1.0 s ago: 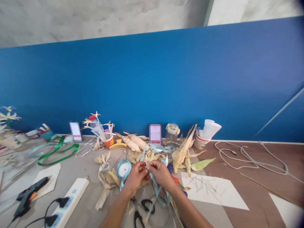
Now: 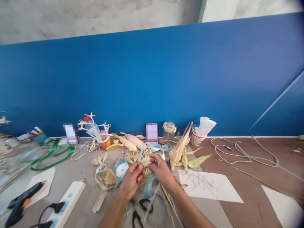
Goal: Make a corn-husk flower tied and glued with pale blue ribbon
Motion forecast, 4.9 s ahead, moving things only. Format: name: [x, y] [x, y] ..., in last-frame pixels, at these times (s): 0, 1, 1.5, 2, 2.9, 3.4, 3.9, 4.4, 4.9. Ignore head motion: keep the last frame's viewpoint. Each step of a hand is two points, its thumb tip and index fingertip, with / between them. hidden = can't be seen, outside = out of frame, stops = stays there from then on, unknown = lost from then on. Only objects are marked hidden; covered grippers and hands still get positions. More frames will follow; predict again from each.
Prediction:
small corn-husk flower: [145, 161] [147, 162] [123, 155] [125, 155] [129, 156] stops
length of pale blue ribbon: [151, 179] [150, 179] [145, 155] [154, 152] [145, 150] stops
blue hot glue gun: [169, 166] [169, 166] [169, 166] [169, 166] [169, 166] [169, 166] [166, 177] [168, 177] [184, 169]
left hand: [143, 165]/[143, 169] [145, 168]/[143, 166] [125, 160]/[122, 163] [127, 160]/[125, 162] [131, 161]/[129, 159] stops
right hand: [149, 164]/[148, 157] [146, 167]/[147, 156] [169, 155]/[162, 147] [187, 153]/[183, 135] [156, 161]/[153, 152] [163, 168]/[160, 170] [168, 184]/[170, 177] [173, 183]/[171, 177] [176, 180]/[172, 169]

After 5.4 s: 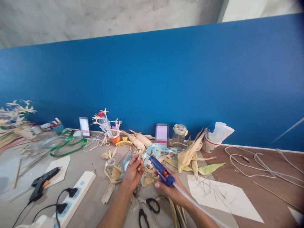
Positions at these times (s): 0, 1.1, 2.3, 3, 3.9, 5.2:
small corn-husk flower: [139, 153] [143, 155] [143, 154] [143, 154] [140, 153] [150, 159]
blue hot glue gun: [163, 172] [157, 172] [156, 173] [156, 175] [172, 168] hidden
left hand: [141, 158]/[140, 157] [143, 159]/[141, 157] [144, 159]/[142, 157] [144, 159]/[142, 158] [142, 158]/[139, 157] [148, 164]/[146, 160]
right hand: [154, 183]/[155, 176] [152, 182]/[157, 182] [153, 184]/[158, 185] [153, 185]/[159, 186] [172, 176]/[176, 175] [159, 162]/[155, 152]

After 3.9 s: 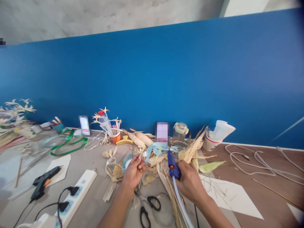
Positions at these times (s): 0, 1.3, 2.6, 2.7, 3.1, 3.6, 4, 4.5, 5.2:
small corn-husk flower: [141, 152] [151, 158] [157, 157] [157, 157] [156, 157] [152, 157] [152, 157] [154, 158] [152, 159]
blue hot glue gun: [173, 167] hidden [181, 177] stops
left hand: [143, 157]/[140, 156] [149, 163]/[147, 158] [150, 166]/[155, 159] [151, 166]/[156, 159] [151, 160]/[152, 157] [153, 162]/[151, 160] [153, 162]/[150, 159] [152, 161]/[153, 159] [154, 163]/[153, 161]
right hand: [173, 174]/[177, 173] [161, 160]/[156, 151] [155, 158]/[158, 165] [156, 157]/[159, 165] [156, 159]/[156, 164] [155, 162]/[154, 164] [153, 162]/[152, 163] [154, 161]/[155, 166] [155, 165]/[152, 165]

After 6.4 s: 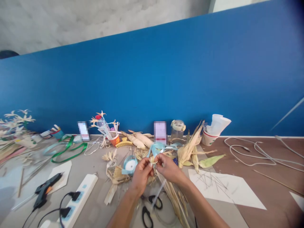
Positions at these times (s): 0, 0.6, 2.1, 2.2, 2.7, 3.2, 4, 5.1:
left hand: [154, 163]/[154, 162] [153, 163]/[150, 161] [152, 163]/[148, 159] [153, 163]/[149, 160] [153, 162]/[148, 159] [152, 163]/[148, 160] [152, 164]/[151, 159] [153, 165]/[152, 165]
right hand: [158, 166]/[155, 163] [157, 167]/[156, 165] [153, 164]/[149, 161] [155, 165]/[151, 161] [155, 165]/[152, 163] [152, 164]/[151, 166] [155, 168]/[154, 170] [155, 163]/[151, 164]

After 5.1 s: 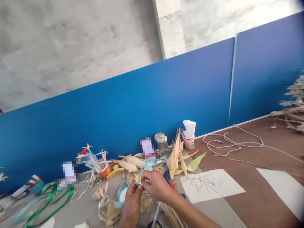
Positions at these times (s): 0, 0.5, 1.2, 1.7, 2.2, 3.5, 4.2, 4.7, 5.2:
small corn-husk flower: [138, 179] [138, 182] [141, 181] [147, 179] [146, 181] [144, 181] [140, 182] [138, 182] [139, 180]
length of pale blue ribbon: [147, 165] [147, 166] [145, 170] [147, 172] [146, 171] [146, 168] stops
left hand: [143, 184]/[143, 185] [138, 187]/[141, 178] [139, 183]/[141, 180] [144, 184]/[147, 181] [145, 184]/[148, 181] [146, 183]/[147, 183] [144, 184]/[142, 182] [143, 183]/[141, 182] [139, 183]/[139, 182]
right hand: [144, 182]/[142, 185] [143, 187]/[142, 190] [147, 184]/[146, 187] [148, 181]/[150, 183] [147, 183]/[148, 185] [148, 184]/[145, 187] [147, 187]/[143, 188] [143, 191]/[140, 191] [145, 186]/[142, 189]

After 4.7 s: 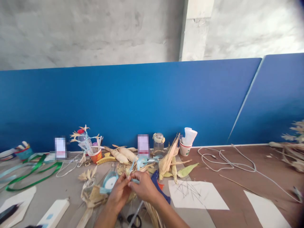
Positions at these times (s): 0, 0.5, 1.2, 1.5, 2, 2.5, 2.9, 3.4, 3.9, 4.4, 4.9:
right hand: [131, 183]/[128, 182] [134, 179]/[131, 181] [133, 181]/[131, 180] [134, 180]/[131, 181] [133, 179]/[132, 180] [132, 181]/[130, 181] [131, 181]/[128, 182] [134, 180]/[130, 180] [131, 178]/[132, 179] [136, 179]/[136, 180] [141, 173]/[142, 175]

